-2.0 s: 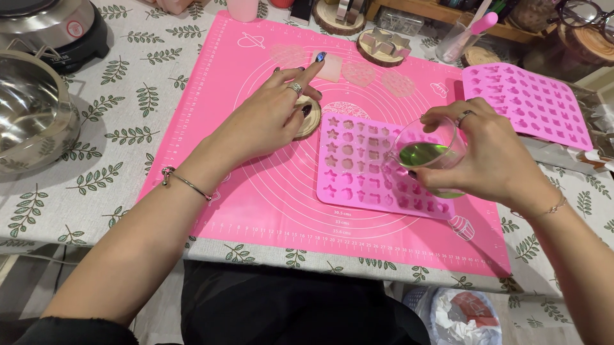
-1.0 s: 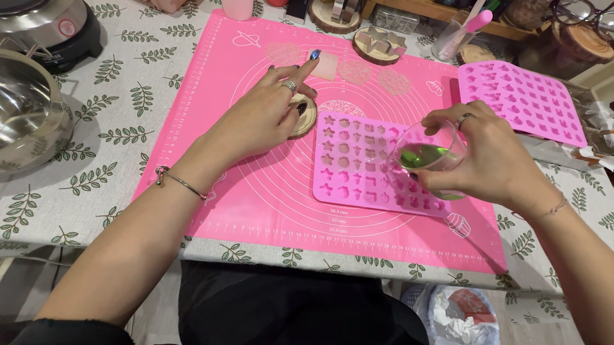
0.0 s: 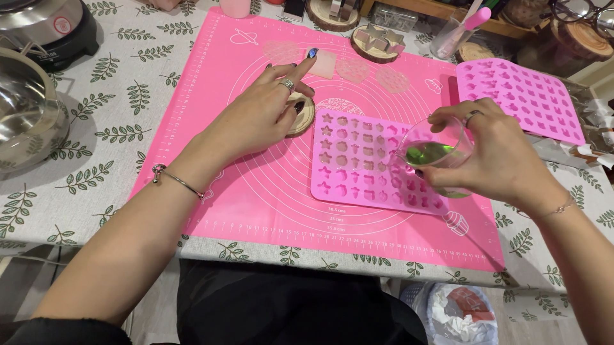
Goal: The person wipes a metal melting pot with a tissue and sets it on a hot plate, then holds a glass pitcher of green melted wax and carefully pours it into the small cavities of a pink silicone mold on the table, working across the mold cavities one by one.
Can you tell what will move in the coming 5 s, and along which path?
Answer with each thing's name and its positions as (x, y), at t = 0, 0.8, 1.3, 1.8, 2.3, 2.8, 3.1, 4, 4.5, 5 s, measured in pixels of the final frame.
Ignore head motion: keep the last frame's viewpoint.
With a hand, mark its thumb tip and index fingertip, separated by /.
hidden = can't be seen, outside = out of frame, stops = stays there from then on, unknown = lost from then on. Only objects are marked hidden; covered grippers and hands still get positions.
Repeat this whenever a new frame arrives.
glass pitcher of green wax: (437, 155) (445, 158) (446, 158) (448, 152) (446, 146) (445, 149) (446, 144) (449, 140) (446, 142) (451, 144)
left hand: (289, 108)/(314, 64) (289, 109)/(312, 72) (289, 109)/(313, 69) (290, 109)/(313, 65) (290, 107)/(313, 62) (291, 110)/(315, 87) (294, 110)/(315, 93) (302, 110)/(324, 82) (322, 115)/(335, 48) (312, 116)/(319, 58)
right hand: (430, 175)/(437, 127) (436, 175)/(447, 130) (439, 176)/(447, 130) (435, 166)/(450, 119) (439, 160)/(450, 117) (439, 162)/(449, 116) (440, 159)/(448, 115) (440, 153)/(452, 107) (433, 145)/(450, 102) (436, 146)/(456, 105)

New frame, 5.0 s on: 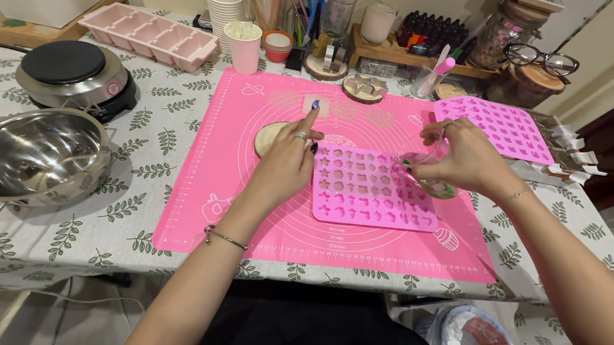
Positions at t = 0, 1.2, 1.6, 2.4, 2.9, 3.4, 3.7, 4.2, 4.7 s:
glass pitcher of green wax: (428, 170) (425, 159) (424, 159) (439, 161) (444, 163) (444, 167) (444, 166) (443, 165) (410, 153)
left hand: (309, 151)/(313, 106) (305, 148)/(308, 105) (307, 148)/(308, 105) (303, 151)/(307, 109) (310, 151)/(317, 115) (309, 143)/(315, 112) (309, 137)/(305, 127) (305, 136)/(310, 116) (301, 133)/(311, 102)
right hand: (415, 172)/(428, 138) (410, 163)/(424, 134) (409, 162)/(424, 132) (436, 161)/(443, 129) (446, 162)/(449, 129) (450, 165)/(452, 133) (451, 165)/(452, 133) (447, 167)/(451, 134) (410, 157)/(411, 115)

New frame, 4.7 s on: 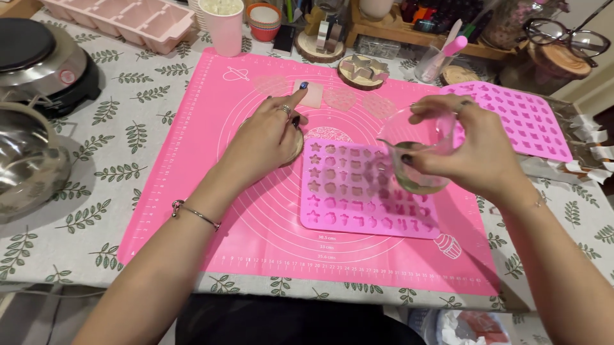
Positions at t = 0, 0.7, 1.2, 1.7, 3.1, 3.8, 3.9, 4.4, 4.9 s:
glass pitcher of green wax: (418, 151) (383, 149) (382, 148) (379, 147) (407, 192) (407, 189) (407, 189) (415, 188) (417, 190)
left hand: (292, 127)/(304, 91) (287, 120)/(296, 79) (290, 122)/(299, 82) (292, 124)/(301, 85) (296, 131)/(302, 94) stops
right hand: (418, 157)/(420, 107) (374, 158)/(379, 116) (373, 159)/(380, 116) (372, 157)/(377, 114) (402, 214)/(405, 161) (406, 211)/(407, 158) (407, 211)/(406, 158) (416, 209)/(415, 158) (417, 211)/(416, 161)

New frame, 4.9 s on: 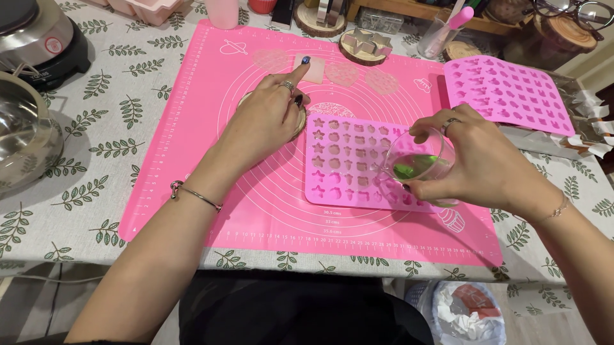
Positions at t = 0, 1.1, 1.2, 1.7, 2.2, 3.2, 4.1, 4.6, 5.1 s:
glass pitcher of green wax: (420, 164) (421, 165) (421, 166) (433, 169) (437, 171) (438, 177) (438, 181) (441, 182) (447, 186)
right hand: (420, 185)/(420, 134) (419, 187)/(420, 135) (419, 187)/(420, 136) (435, 186)/(433, 136) (435, 189)/(437, 137) (440, 192)/(438, 145) (435, 204)/(438, 153) (438, 207)/(442, 156) (444, 210)/(451, 160)

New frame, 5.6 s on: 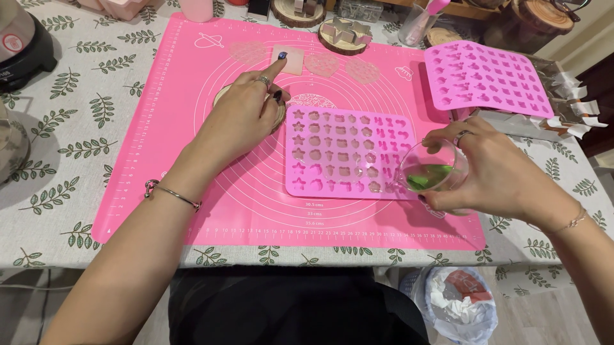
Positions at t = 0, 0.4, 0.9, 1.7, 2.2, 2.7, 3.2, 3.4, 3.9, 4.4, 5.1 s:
glass pitcher of green wax: (434, 174) (432, 169) (430, 166) (427, 158) (427, 154) (430, 151) (436, 148) (455, 141) (485, 154) (492, 152) (492, 152)
left hand: (274, 100)/(282, 77) (273, 100)/(280, 65) (274, 100)/(281, 66) (274, 100)/(280, 64) (273, 101)/(281, 69) (274, 101)/(281, 75) (286, 103)/(282, 49) (341, 185)/(348, 97) (364, 216)/(384, 145) (366, 208)/(384, 146) (370, 203)/(382, 142)
right hand: (432, 197)/(438, 150) (429, 190)/(437, 142) (431, 185)/(431, 133) (428, 176)/(431, 131) (431, 171)/(438, 140) (428, 168)/(434, 122) (430, 161)/(436, 116) (453, 150)/(466, 106) (486, 158)/(509, 127) (469, 185)/(552, 160) (424, 201)/(431, 192)

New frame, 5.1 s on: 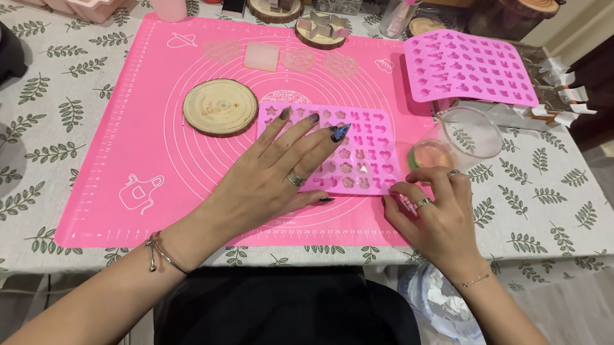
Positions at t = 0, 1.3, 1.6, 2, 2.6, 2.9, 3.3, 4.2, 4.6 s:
left hand: (330, 201)/(335, 138) (330, 198)/(333, 136) (330, 198)/(332, 137) (329, 198)/(331, 136) (330, 196)/(332, 136) (329, 197)/(332, 135) (280, 147)/(259, 109) (252, 133)/(258, 141) (253, 138)/(259, 138)
right hand: (392, 197)/(398, 188) (398, 187)/(401, 180) (398, 185)/(402, 177) (400, 182)/(403, 174) (402, 180)/(406, 171) (402, 178)/(406, 171) (402, 182)/(405, 173) (397, 196)/(399, 186) (397, 197)/(399, 188)

